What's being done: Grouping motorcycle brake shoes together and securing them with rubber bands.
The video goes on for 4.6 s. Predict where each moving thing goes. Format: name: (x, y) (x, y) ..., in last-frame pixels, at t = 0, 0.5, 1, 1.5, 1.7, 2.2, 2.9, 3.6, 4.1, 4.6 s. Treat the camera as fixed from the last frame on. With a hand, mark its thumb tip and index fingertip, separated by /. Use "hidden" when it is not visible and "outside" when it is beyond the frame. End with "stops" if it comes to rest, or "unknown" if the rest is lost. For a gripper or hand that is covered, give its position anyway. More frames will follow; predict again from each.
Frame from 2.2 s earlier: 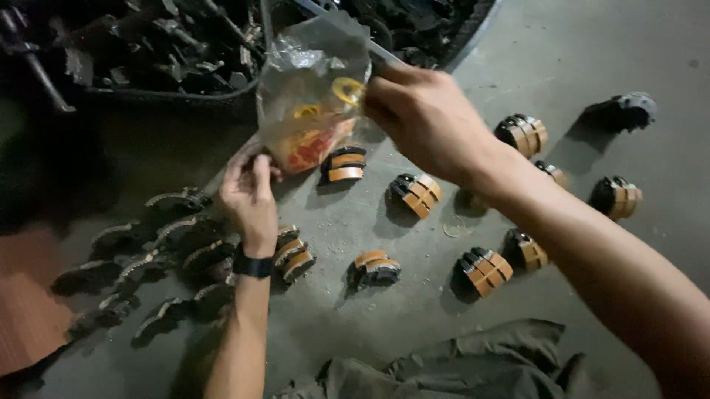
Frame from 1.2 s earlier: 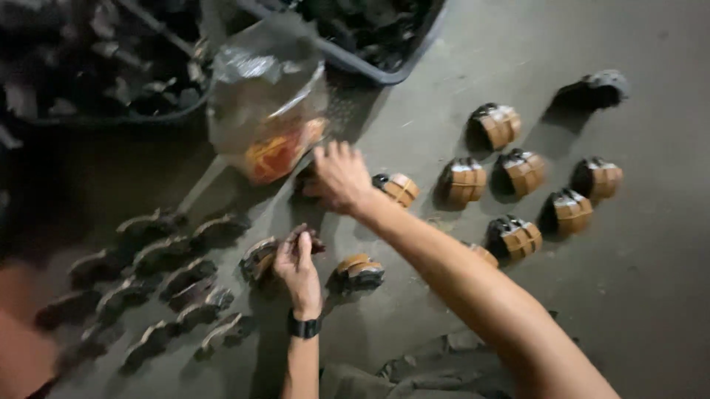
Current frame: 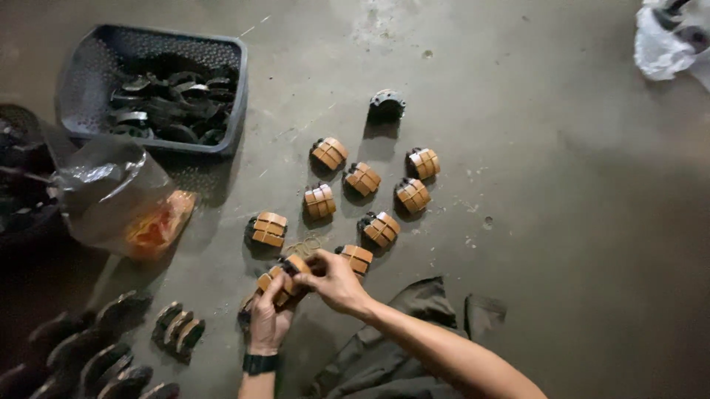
stack of orange-lined brake shoes: (283, 279) (251, 302) (244, 304) (267, 286) (272, 285) (313, 330) (271, 271) (318, 349) (315, 282) (316, 231)
yellow rubber band: hidden hidden (318, 248) (294, 282) (293, 271) (304, 307) (300, 278) (317, 330) (319, 279) hidden
left hand: (278, 276)/(287, 269) (268, 297)/(270, 279) (264, 295)/(264, 279) (291, 287)/(289, 274) (293, 285)/(299, 274) (340, 334)/(353, 305) (273, 259)/(284, 254) (312, 364)/(326, 324) (297, 301)/(319, 273) (254, 299)/(255, 281)
right hand: (298, 277)/(305, 265) (323, 242)/(321, 237) (322, 243)/(328, 240) (302, 268)/(301, 264) (300, 271)/(300, 263) (289, 289)/(294, 281) (329, 276)/(320, 281) (323, 328)/(321, 319) (312, 296)/(310, 257) (320, 245)/(308, 218)

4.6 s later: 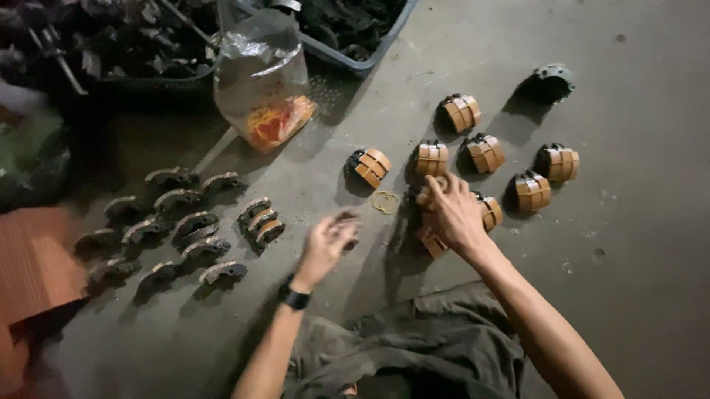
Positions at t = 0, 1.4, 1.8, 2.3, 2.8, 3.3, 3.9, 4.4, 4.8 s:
stack of orange-lined brake shoes: (346, 231) (352, 216) (376, 216) (367, 223) (343, 237) (349, 235) (372, 231) (368, 223) (358, 223)
yellow rubber band: hidden hidden hidden hidden hidden hidden (374, 239) (373, 226) (370, 222)
left hand: (350, 228)/(354, 212) (367, 216)/(364, 226) (384, 219)/(391, 216) (375, 221)/(379, 214) (348, 231)/(357, 223) (354, 231)/(362, 228) (351, 220)/(376, 227) (384, 233)/(386, 227) (372, 227)/(374, 222)
right hand: (427, 207)/(428, 176) (389, 210)/(403, 215) (390, 203)/(398, 211) (400, 212)/(392, 202) (404, 216)/(405, 205) (408, 229)/(410, 220) (385, 248)/(377, 220) (397, 237)/(387, 212) (406, 203)/(404, 195)

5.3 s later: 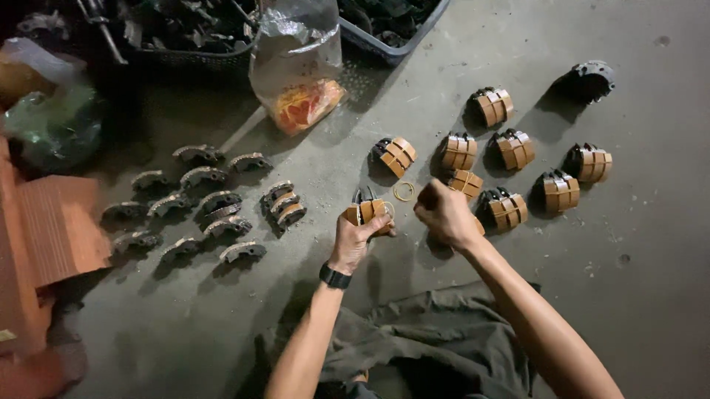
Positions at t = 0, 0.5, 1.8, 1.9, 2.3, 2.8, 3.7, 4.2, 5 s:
stack of orange-lined brake shoes: (368, 213) (377, 210) (384, 199) (372, 194) (380, 206) (402, 222) (385, 227) (393, 231) (393, 231)
stack of orange-lined brake shoes: (283, 206) (283, 206) (283, 206) (283, 206) (283, 206) (283, 206) (283, 206) (279, 213) (311, 201)
yellow rubber band: (385, 211) (392, 206) (413, 209) (394, 218) (413, 225) (415, 227) hidden hidden hidden
left hand: (384, 217)/(387, 215) (388, 216)/(394, 212) (403, 205)/(396, 202) (387, 192)/(385, 191) (382, 196)/(392, 193) (422, 238)/(422, 230) (369, 231)/(375, 233) (333, 262)/(336, 266) (303, 214)/(308, 197)
right hand: (418, 211)/(426, 195) (409, 205)/(408, 201) (422, 201)/(420, 207) (414, 224)/(417, 238) (454, 240)/(442, 234) (434, 254)/(431, 234) (385, 245)/(387, 210) (283, 228)/(261, 201) (310, 226)/(319, 186)

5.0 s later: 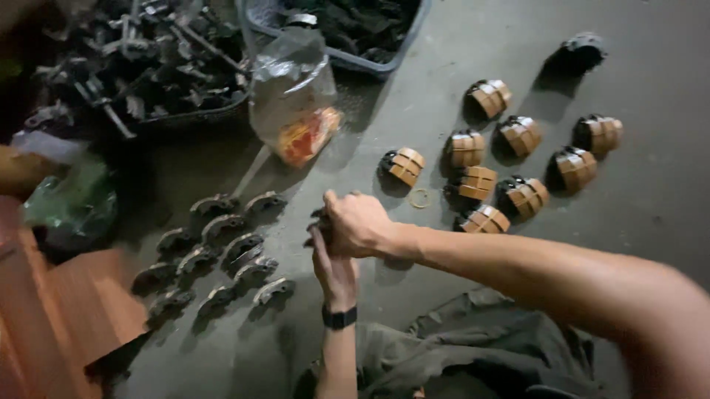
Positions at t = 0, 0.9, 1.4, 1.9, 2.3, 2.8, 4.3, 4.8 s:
stack of orange-lined brake shoes: (331, 225) (437, 227) (414, 225) (377, 235) (386, 222) (400, 218) (433, 226) (478, 307)
yellow rubber band: (419, 198) (419, 198) (419, 198) (428, 193) (433, 210) (427, 221) (440, 234) (468, 288)
left hand: (326, 239)/(327, 222) (431, 218)/(438, 215) (418, 225)/(417, 222) (379, 234)/(383, 222) (388, 222)/(390, 211) (416, 227)/(417, 217) (432, 234)/(435, 225) (463, 323)/(470, 305)
right hand: (335, 250)/(336, 209) (444, 233)/(444, 212) (413, 250)/(421, 206) (437, 198)/(430, 186) (439, 200)/(439, 194) (450, 234)/(451, 222) (458, 288)/(439, 244) (485, 273)/(484, 264)

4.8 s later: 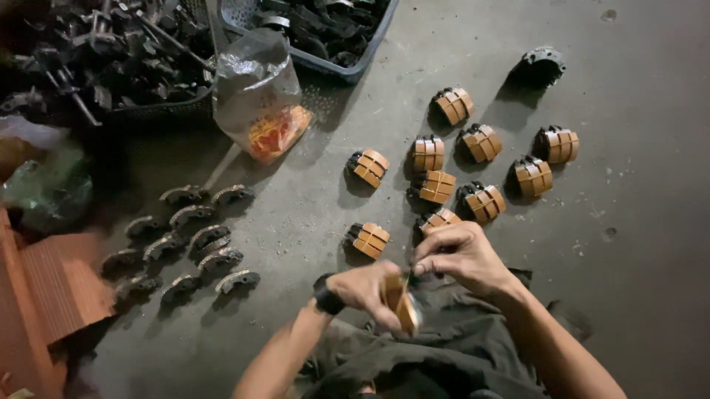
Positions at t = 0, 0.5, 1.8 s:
stack of orange-lined brake shoes: (402, 304) (391, 245) (321, 212)
yellow rubber band: (404, 286) (392, 244) hidden
left hand: (398, 319)/(409, 303) (384, 244)/(399, 244) (318, 269)/(316, 272)
right hand: (417, 271)/(418, 263) (414, 227)/(415, 205) (329, 222)/(322, 197)

